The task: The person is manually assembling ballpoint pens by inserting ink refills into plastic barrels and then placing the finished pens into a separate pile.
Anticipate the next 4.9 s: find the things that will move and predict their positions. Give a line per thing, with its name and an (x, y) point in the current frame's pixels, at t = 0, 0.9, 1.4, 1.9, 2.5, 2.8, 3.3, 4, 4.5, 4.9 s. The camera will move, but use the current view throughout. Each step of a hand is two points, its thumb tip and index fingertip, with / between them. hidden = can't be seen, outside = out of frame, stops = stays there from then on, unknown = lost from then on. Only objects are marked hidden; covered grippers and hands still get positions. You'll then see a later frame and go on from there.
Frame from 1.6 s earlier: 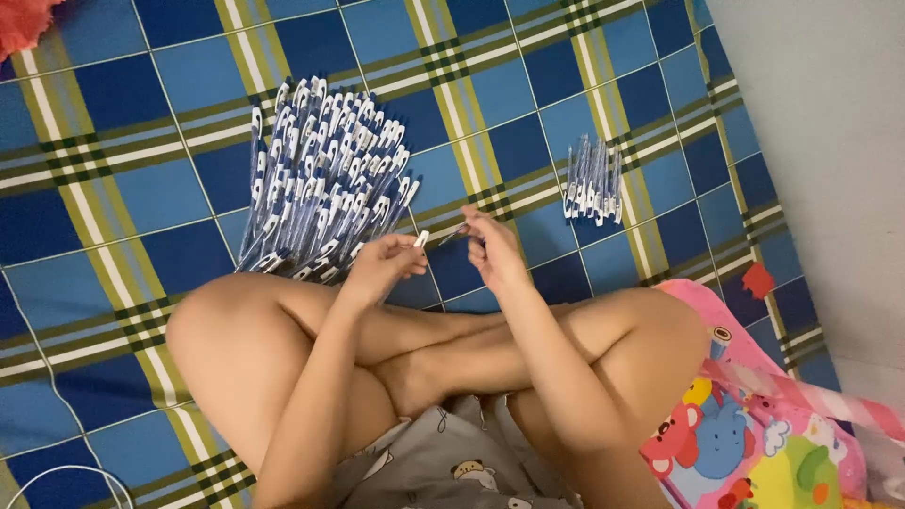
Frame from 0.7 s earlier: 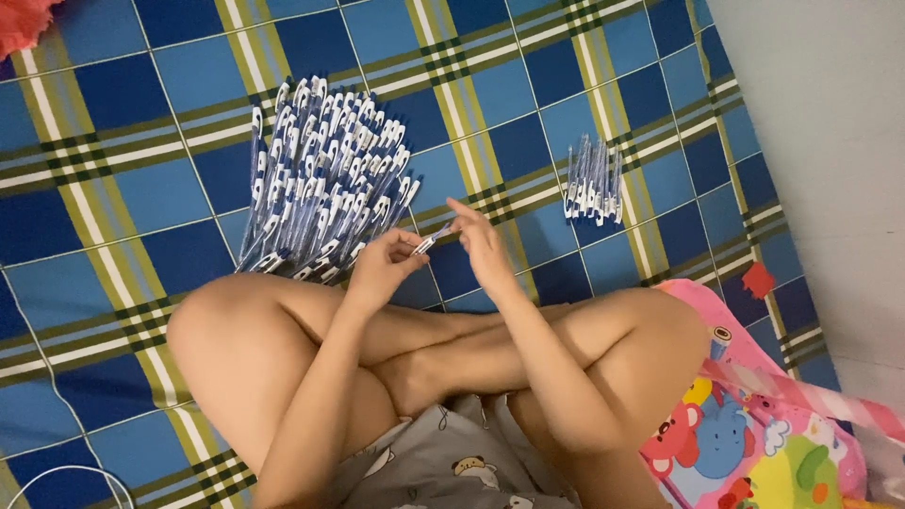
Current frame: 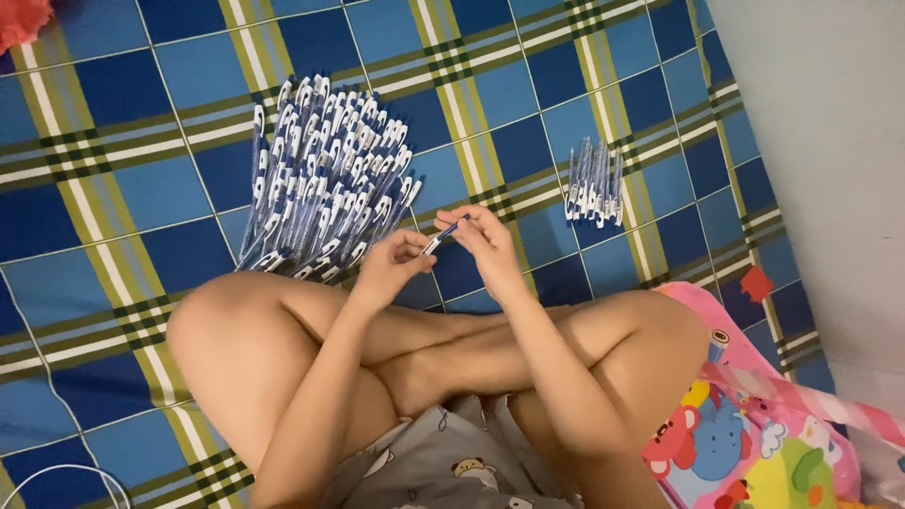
clear ballpoint pen with white clip: (431, 246) (520, 221) (578, 186) hidden hidden hidden hidden hidden hidden hidden
clear ballpoint pen with white clip: hidden hidden (382, 216) (457, 241) (454, 246) (441, 243) (433, 232) (410, 233) (412, 268) (421, 247)
left hand: (432, 261)/(431, 244) (450, 243)/(440, 215) (401, 236)/(392, 212) (442, 268)/(447, 249) (455, 252)/(457, 242) (448, 247)/(452, 237) (428, 220)/(435, 220) (411, 242)/(418, 228) (422, 254)/(416, 246) (427, 254)/(426, 239)
right hand: (460, 217)/(449, 213) (539, 251)/(538, 248) (570, 196)/(594, 196) (484, 216)/(485, 214) (503, 202)/(496, 205) (488, 219)/(482, 218) (465, 224)/(455, 229) (489, 211)/(481, 218) (492, 208)/(490, 223) (498, 207)/(495, 221)

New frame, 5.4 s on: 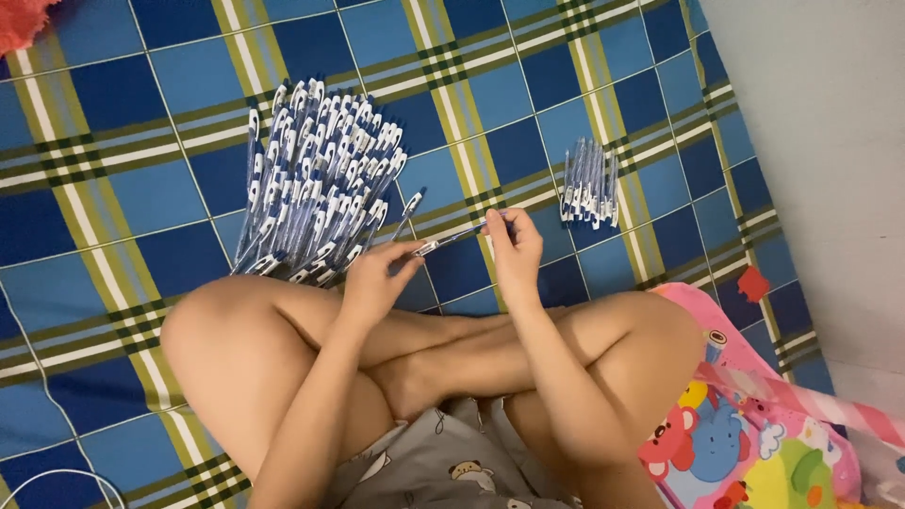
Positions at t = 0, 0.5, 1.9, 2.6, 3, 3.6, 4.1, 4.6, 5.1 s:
clear ballpoint pen with white clip: (423, 250) (428, 250) (463, 248) hidden hidden hidden hidden hidden hidden
clear ballpoint pen with white clip: (406, 219) (406, 219) (406, 219) (424, 232) (446, 244) (437, 247) (431, 233) (403, 220) (401, 267)
left hand: (419, 261)/(425, 246) (422, 261)/(428, 245) (449, 270)/(453, 232) (418, 251)/(419, 233) (443, 252)/(446, 239) (445, 254)/(443, 244) (422, 223)/(427, 222) (397, 222)/(400, 216) (401, 250)/(410, 247)
right hand: (493, 211)/(490, 226) (456, 230)/(454, 219) (485, 266)/(482, 272) (524, 203)/(526, 203) (458, 225)/(461, 231) (501, 204)/(491, 202) (451, 221)/(440, 229) (474, 210)/(470, 207) (474, 216)/(469, 211)

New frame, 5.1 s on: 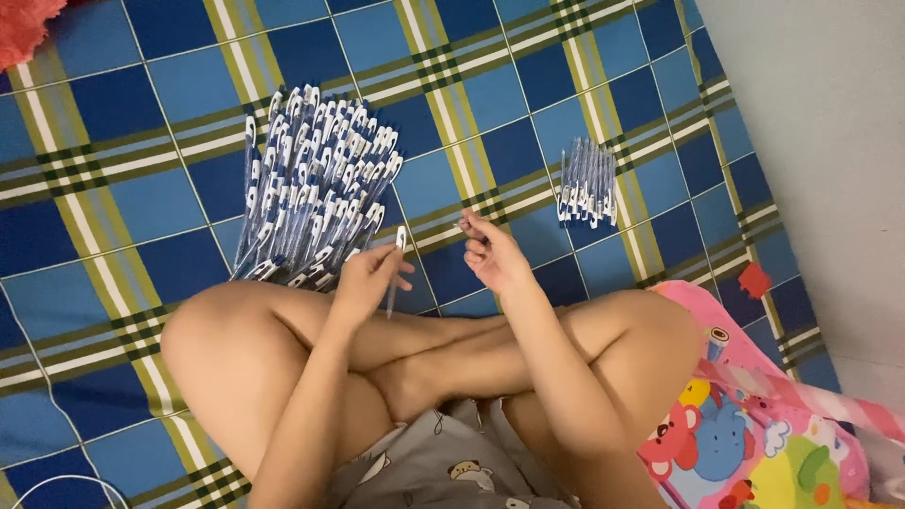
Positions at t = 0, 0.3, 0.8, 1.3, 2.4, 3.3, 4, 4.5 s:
clear ballpoint pen with white clip: (394, 270) (393, 270) (413, 252) (415, 255) (436, 283) hidden hidden hidden
clear ballpoint pen with white clip: hidden hidden hidden (366, 229) (366, 229) (372, 231) (422, 252) (410, 251)
left hand: (397, 253)/(406, 249) (394, 250)/(403, 250) (410, 265)/(411, 252) (414, 266)/(414, 253) (430, 286)/(437, 274) (367, 225)/(370, 212) (427, 258)/(429, 246) (418, 256)/(424, 243)
right hand: (469, 218)/(465, 213) (465, 220)/(460, 215) (474, 212)/(480, 197) (476, 212)/(455, 203) (439, 273)/(451, 297) (529, 195)/(532, 193) (447, 235)/(442, 232) (465, 235)/(460, 232)

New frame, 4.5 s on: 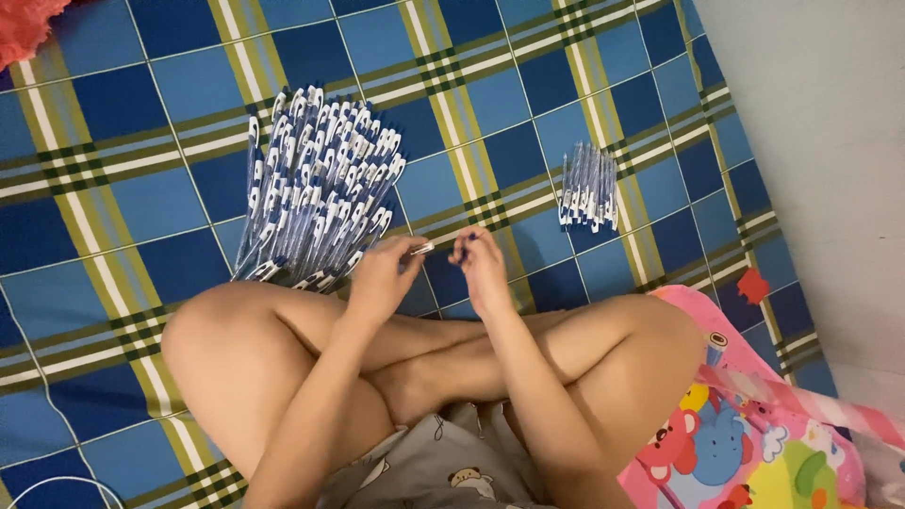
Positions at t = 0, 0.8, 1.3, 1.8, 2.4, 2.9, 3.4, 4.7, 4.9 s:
clear ballpoint pen with white clip: (413, 253) (386, 229) (400, 277) (408, 255) (411, 258) (430, 265) (448, 283) (577, 196) hidden
clear ballpoint pen with white clip: hidden hidden (375, 233) (375, 233) (375, 233) (375, 233) (375, 233) (398, 238) (428, 248)
left hand: (421, 258)/(427, 245) (385, 231)/(398, 223) (402, 253)/(400, 236) (416, 262)/(415, 242) (418, 262)/(420, 245) (435, 274)/(437, 255) (449, 290)/(460, 278) (391, 244)/(389, 232) (429, 260)/(430, 242)
right hand: (467, 237)/(463, 234) (459, 233)/(455, 228) (472, 223)/(465, 239) (475, 222)/(477, 240) (474, 230)/(452, 227) (467, 233)/(454, 227) (467, 282)/(468, 295) (547, 229)/(558, 224) (497, 234)/(494, 228)

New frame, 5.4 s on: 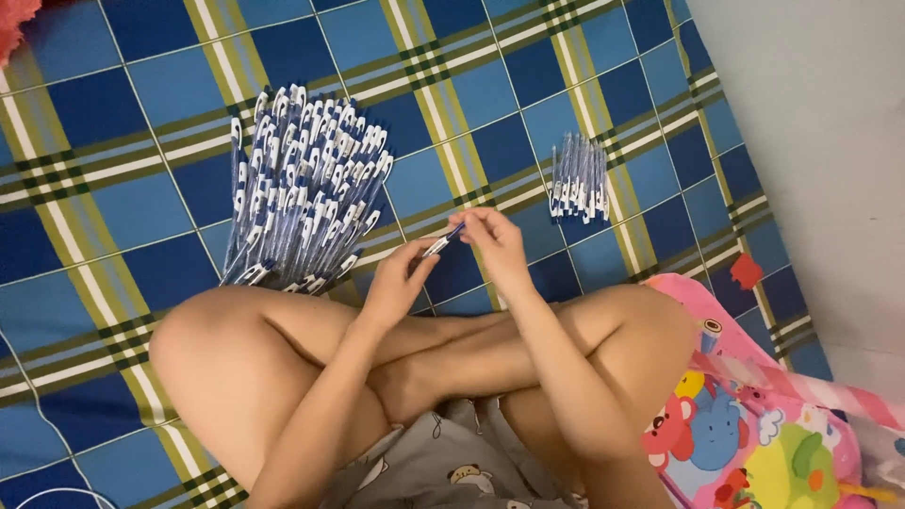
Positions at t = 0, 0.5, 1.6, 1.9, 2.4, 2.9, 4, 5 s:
clear ballpoint pen with white clip: (434, 249) (422, 242) (386, 240) (401, 274) (404, 253) (414, 253) (428, 256) (585, 195)
left hand: (436, 257)/(441, 243) (423, 243)/(430, 236) (384, 252)/(391, 229) (411, 265)/(400, 235) (408, 261)/(411, 240) (410, 265)/(418, 244) (425, 275)/(430, 251) (346, 260)/(346, 259)
right hand: (469, 215)/(459, 214) (464, 214)/(445, 226) (478, 208)/(468, 213) (481, 203)/(476, 223) (476, 209)/(472, 228) (474, 210)/(469, 230) (451, 226)/(439, 220) (576, 209)/(581, 213)

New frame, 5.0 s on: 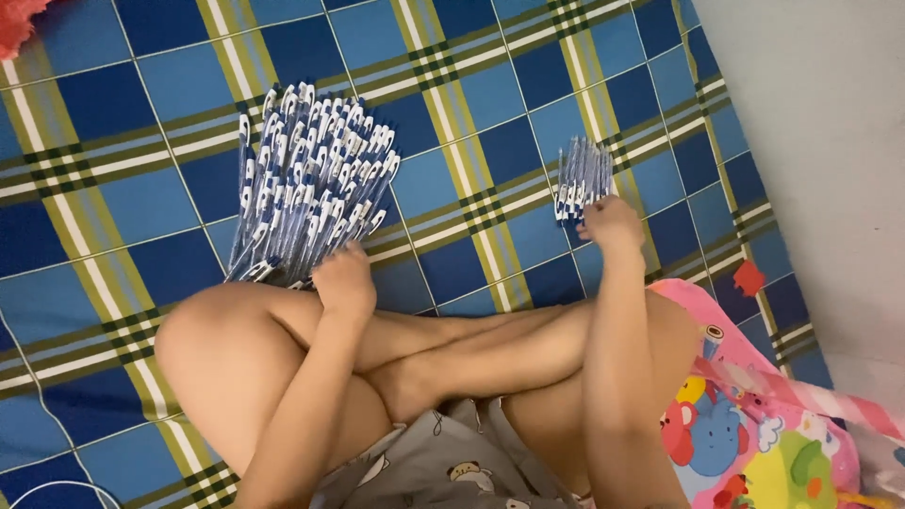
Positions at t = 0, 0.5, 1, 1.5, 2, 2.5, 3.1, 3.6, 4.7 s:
clear ballpoint pen with white clip: (346, 250) (391, 245) (425, 257) (425, 256) (410, 242) (370, 223) (407, 271) (421, 258) (440, 263)
left hand: (351, 256)/(351, 255) (399, 252)/(394, 240) (435, 261)/(431, 243) (432, 258)/(438, 246) (405, 234)/(409, 236) (360, 229)/(376, 215) (410, 255)/(403, 226) (432, 267)/(432, 241) (439, 277)/(444, 254)
right hand: (580, 211)/(585, 214) (526, 208)/(529, 204) (437, 233)/(438, 237) (479, 211)/(477, 212) (429, 227)/(418, 238) (447, 211)/(444, 209) (569, 204)/(565, 214) (509, 216)/(508, 226) (489, 227)/(477, 220)

